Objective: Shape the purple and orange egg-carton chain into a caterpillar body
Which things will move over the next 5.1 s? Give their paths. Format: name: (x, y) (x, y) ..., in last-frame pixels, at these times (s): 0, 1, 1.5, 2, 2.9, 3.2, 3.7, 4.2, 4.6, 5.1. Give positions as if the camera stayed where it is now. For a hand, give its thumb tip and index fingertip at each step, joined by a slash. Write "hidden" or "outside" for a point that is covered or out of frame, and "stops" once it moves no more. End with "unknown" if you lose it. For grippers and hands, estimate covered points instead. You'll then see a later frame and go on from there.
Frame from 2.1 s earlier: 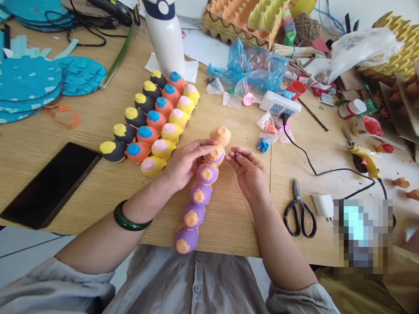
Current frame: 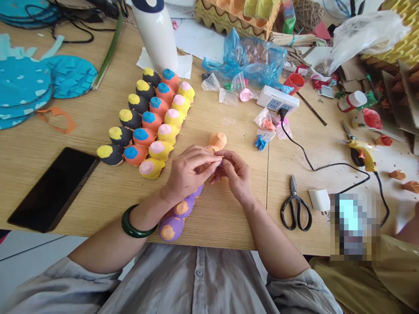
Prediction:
left hand: (218, 160)/(223, 163) (216, 155)/(216, 159) (219, 156)/(221, 157) (218, 158)/(220, 160) (218, 157)/(220, 160) (219, 159)/(223, 154) (219, 160)/(222, 160) stops
right hand: (220, 156)/(215, 155) (220, 158)/(218, 157) (224, 156)/(218, 159) (224, 155)/(215, 167) stops

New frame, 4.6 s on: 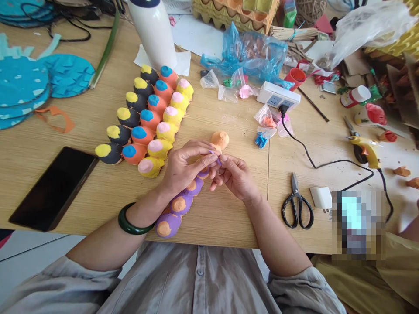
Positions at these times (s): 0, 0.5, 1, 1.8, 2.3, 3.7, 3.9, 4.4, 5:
small piece of purple clay: (218, 161) (219, 161) (219, 161) (220, 162) (220, 163) (226, 151) (224, 151) (223, 152) (229, 161)
left hand: (217, 156)/(219, 157) (216, 155)/(219, 157) (219, 155)/(218, 160) (217, 153)/(216, 158) (219, 158)/(221, 158) (211, 147)/(211, 137) (215, 149)/(213, 139) (212, 149)/(212, 139) (222, 158)/(218, 141)
right hand: (221, 154)/(213, 167) (221, 154)/(213, 166) (221, 154)/(213, 167) (222, 154)/(214, 166) (220, 155)/(216, 165) (226, 145)/(226, 152) (225, 146)/(222, 150) (225, 149)/(222, 153) (223, 154)/(221, 155)

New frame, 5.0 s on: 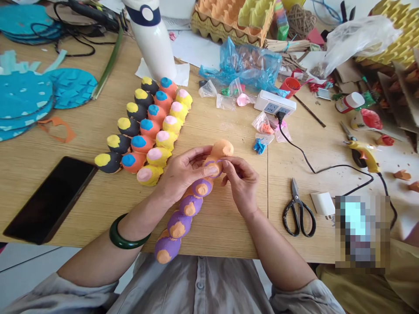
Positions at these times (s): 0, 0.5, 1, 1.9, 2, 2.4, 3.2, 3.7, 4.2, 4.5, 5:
purple and orange egg-carton chain: (196, 197) (193, 201) (192, 203) (191, 203) (192, 203) (190, 206) (192, 207) (193, 208) (194, 207) stops
small piece of purple clay: (228, 168) (233, 175) (231, 177) hidden hidden hidden hidden hidden hidden hidden hidden
left hand: (220, 166)/(216, 149) (214, 159)/(216, 147) (214, 161)/(214, 147) (209, 159)/(210, 154) (209, 159)/(210, 153) (213, 158)/(209, 166) (214, 164)/(212, 166) (217, 171)/(212, 166) (216, 173)/(217, 159) (213, 175)/(216, 146) (214, 172)/(218, 154)
right hand: (222, 161)/(219, 162) (216, 164)/(214, 166) (215, 167)/(211, 166) (217, 159)/(215, 171) (214, 161)/(217, 174) (211, 165)/(218, 176) (210, 166)/(217, 178) (211, 165)/(219, 177) stops

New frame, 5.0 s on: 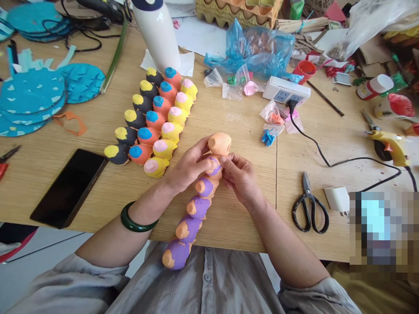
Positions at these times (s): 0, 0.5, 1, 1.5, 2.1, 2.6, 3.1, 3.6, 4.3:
purple and orange egg-carton chain: (201, 197) (199, 197) (203, 198) (205, 199) (210, 203) (214, 205) (209, 202) (204, 206) (213, 199)
left hand: (220, 163)/(224, 146) (219, 163)/(224, 146) (217, 161)/(219, 145) (220, 155)/(220, 155) (216, 162)/(219, 151) (216, 166)/(225, 149) (215, 157)/(227, 149) (218, 164)/(218, 155) (221, 150)/(226, 163)
right hand: (218, 154)/(225, 166) (217, 155)/(223, 166) (217, 156)/(224, 166) (220, 155)/(227, 163) (221, 157)/(228, 162) (224, 158)/(234, 164) (224, 155)/(232, 162) (213, 158)/(222, 167) (230, 154)/(237, 159)

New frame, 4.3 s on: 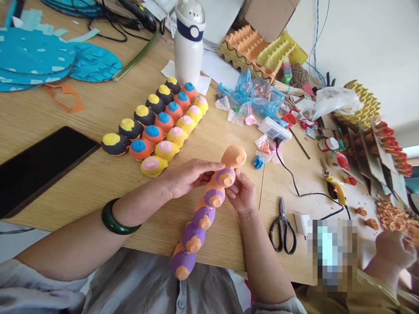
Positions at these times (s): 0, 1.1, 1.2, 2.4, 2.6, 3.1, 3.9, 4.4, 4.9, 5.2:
left hand: (229, 164)/(227, 177) (229, 171)/(232, 181) (230, 172)/(231, 182) (232, 177)/(232, 184) (230, 176)/(233, 185) (229, 183)/(230, 183) (231, 176)/(232, 184) (230, 186)/(228, 184) stops

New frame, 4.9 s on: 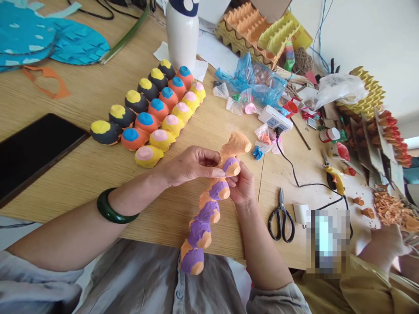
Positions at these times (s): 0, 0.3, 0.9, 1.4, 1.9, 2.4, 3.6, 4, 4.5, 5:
purple and orange egg-carton chain: (213, 201) (208, 200) (208, 198) (204, 199) (199, 194) (199, 193) (195, 192) stops
small piece of purple clay: hidden hidden hidden hidden (234, 162) (236, 160) (226, 160) (226, 162) stops
left hand: (229, 176)/(228, 174) (227, 176)/(226, 173) (228, 165)/(226, 169) (226, 155)/(220, 163) (218, 149)/(205, 155) (215, 148)/(204, 153) (225, 156)/(229, 157) (227, 156)/(224, 161) stops
right hand: (231, 151)/(237, 167) (233, 153)/(237, 168) (233, 155)/(233, 166) (225, 156)/(225, 168) (233, 161)/(237, 154) (236, 150)/(234, 157) (229, 153)/(225, 170) (230, 153)/(221, 169) (227, 153)/(217, 169) (227, 154)/(217, 167)

